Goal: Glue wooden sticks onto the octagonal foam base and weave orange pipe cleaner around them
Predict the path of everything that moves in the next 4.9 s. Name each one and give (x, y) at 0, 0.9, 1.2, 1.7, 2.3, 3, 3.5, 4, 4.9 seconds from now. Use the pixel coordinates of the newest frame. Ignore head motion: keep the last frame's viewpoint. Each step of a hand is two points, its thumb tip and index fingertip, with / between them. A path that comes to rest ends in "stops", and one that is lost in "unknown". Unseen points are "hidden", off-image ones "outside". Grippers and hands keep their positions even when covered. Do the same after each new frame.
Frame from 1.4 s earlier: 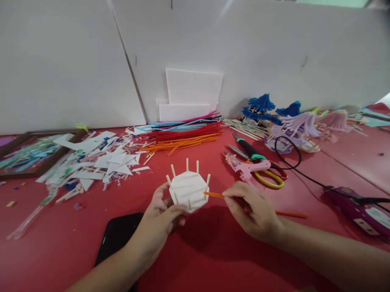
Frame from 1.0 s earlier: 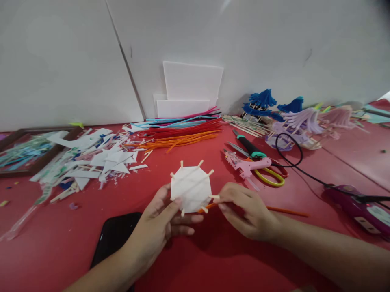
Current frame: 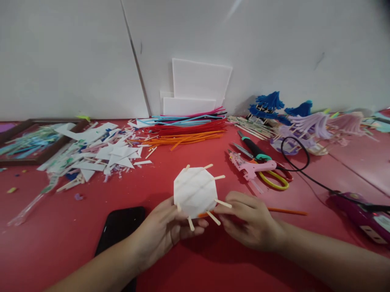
white octagonal foam base with wooden sticks: (195, 191) (193, 190) (193, 190) (183, 183) (189, 186) (180, 178) (190, 184) (194, 189) (201, 181)
orange pipe cleaner: (256, 209) (252, 210) (254, 209) (249, 209) (217, 237) (244, 240) (253, 262) (256, 263) (261, 177)
left hand: (194, 210)/(201, 199) (203, 212)/(201, 189) (201, 210)/(198, 191) (195, 202)/(192, 191) (188, 205)/(183, 187) (188, 192)/(184, 185) (197, 201)/(195, 189) (201, 205)/(195, 195) (196, 203)/(191, 177)
right hand: (224, 215)/(213, 214) (222, 214)/(214, 216) (220, 217)/(213, 218) (216, 207)/(216, 213) (218, 241)/(207, 245) (227, 200)/(245, 218) (223, 224)/(214, 214) (223, 224)/(213, 213) (217, 194)/(213, 192)

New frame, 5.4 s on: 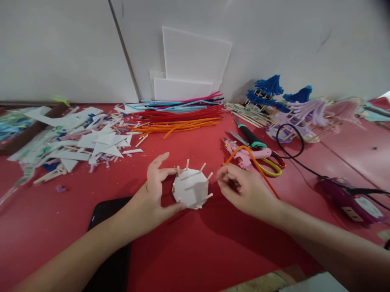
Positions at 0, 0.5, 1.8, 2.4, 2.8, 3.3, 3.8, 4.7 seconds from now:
white octagonal foam base with wooden sticks: (191, 188) (187, 186) (190, 218) (190, 219) (190, 220) (195, 195) (193, 190) (213, 177)
left hand: (186, 205)/(175, 163) (191, 218)/(171, 159) (184, 189)/(187, 186) (186, 191)/(191, 191) (186, 191)/(191, 192) (183, 182)/(182, 176) (178, 176)/(178, 175) (178, 183)/(183, 182)
right hand: (218, 187)/(215, 182) (203, 205)/(208, 200) (205, 195)/(200, 193) (199, 196)/(196, 198) (199, 196)/(196, 198) (224, 173)/(212, 164) (223, 173)/(209, 167) (225, 180)/(196, 182)

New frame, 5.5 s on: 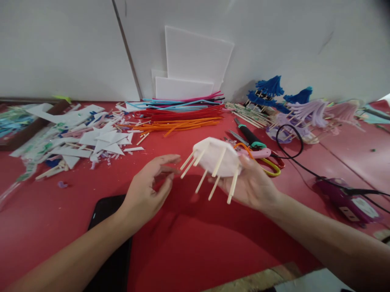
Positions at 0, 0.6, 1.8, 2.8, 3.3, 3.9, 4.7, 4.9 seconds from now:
white octagonal foam base with wooden sticks: (216, 158) (203, 169) (215, 152) (192, 176) (190, 176) (185, 164) (191, 163) (192, 161)
orange pipe cleaner: (250, 154) (250, 154) (250, 154) (250, 154) (250, 154) (262, 167) (246, 199) (246, 201)
left hand: (172, 176)/(178, 161) (163, 179)/(173, 155) (178, 183)/(178, 159) (172, 176)/(176, 155) (184, 189)/(187, 158) (179, 175)/(181, 169) (183, 166)/(182, 165) (180, 163)/(183, 158)
right hand: (236, 155)/(209, 154) (212, 191)/(203, 163) (235, 148)/(214, 146) (209, 180)/(216, 172) (211, 182)/(211, 179) (227, 162)/(221, 152) (214, 165)/(210, 172) (217, 163)/(215, 171)

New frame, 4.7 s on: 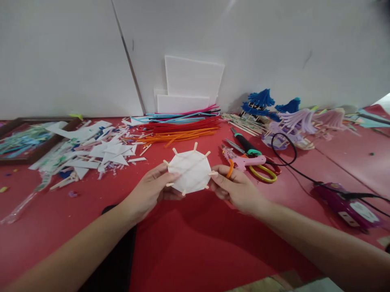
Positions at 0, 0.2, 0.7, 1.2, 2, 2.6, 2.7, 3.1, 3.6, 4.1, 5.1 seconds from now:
white octagonal foam base with wooden sticks: (190, 171) (191, 170) (181, 164) (182, 167) (182, 168) (184, 167) (188, 171) (196, 176) (174, 161) (182, 164) (185, 172)
orange pipe cleaner: (238, 203) (238, 205) (236, 221) (238, 217) (237, 219) (237, 218) (238, 219) (244, 217) (237, 229) (230, 230) (236, 230)
left hand: (182, 174)/(182, 174) (179, 171)/(182, 167) (188, 180)/(173, 158) (188, 183)/(187, 177) (186, 182)/(186, 176) (182, 183)/(181, 170) (176, 182)/(179, 165) (188, 186)/(190, 179) (174, 174)/(176, 171) (186, 178)/(184, 175) (191, 189)/(192, 182)
right hand: (210, 172)/(208, 180) (212, 171)/(212, 178) (197, 173)/(199, 178) (198, 175)/(200, 185) (197, 176)/(201, 185) (201, 177)/(205, 183) (206, 176)/(210, 182) (214, 169)/(218, 174) (208, 180)/(200, 186) (200, 187)/(198, 185) (202, 190)/(192, 192)

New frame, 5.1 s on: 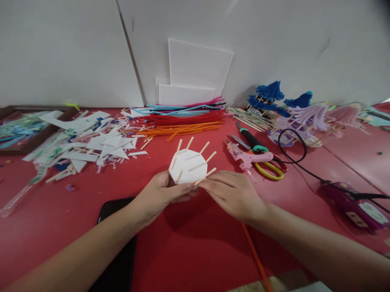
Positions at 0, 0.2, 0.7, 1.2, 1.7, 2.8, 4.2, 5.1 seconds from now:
white octagonal foam base with wooden sticks: (188, 167) (189, 166) (177, 158) (180, 158) (181, 159) (183, 159) (186, 161) (177, 158)
orange pipe cleaner: (246, 230) (245, 232) (246, 239) (244, 225) (247, 224) (257, 239) (263, 240) (227, 247)
left hand: (196, 185)/(196, 177) (195, 183)/(196, 176) (186, 173)/(182, 170) (187, 173)/(183, 171) (188, 180)/(184, 169) (190, 179)/(188, 172) (193, 177)/(194, 178) (186, 173)/(184, 170)
right hand: (207, 186)/(196, 188) (207, 186)/(197, 184) (199, 194)/(195, 185) (206, 182)/(206, 183) (214, 190)/(215, 192) (204, 192)/(199, 185) (196, 188)/(198, 196) (201, 199)/(189, 180)

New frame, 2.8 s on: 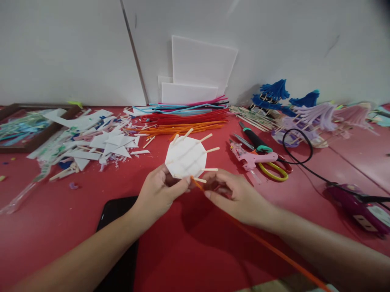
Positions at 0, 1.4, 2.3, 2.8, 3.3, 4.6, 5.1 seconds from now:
white octagonal foam base with wooden sticks: (186, 158) (189, 160) (180, 157) (184, 161) (181, 158) (186, 169) (186, 169)
orange pipe cleaner: (262, 241) (269, 243) (230, 249) (221, 244) (219, 240) (231, 233) (237, 239)
left hand: (192, 178)/(191, 171) (196, 177)/(197, 178) (189, 173)/(187, 170) (191, 176)/(189, 174) (189, 173)/(187, 172) (179, 183)/(176, 171) (193, 198)/(198, 194)
right hand: (207, 192)/(202, 185) (200, 188)/(201, 196) (204, 199)/(192, 180) (202, 205)/(190, 189) (206, 195)/(195, 188) (215, 195)/(211, 196) (218, 204)/(213, 209)

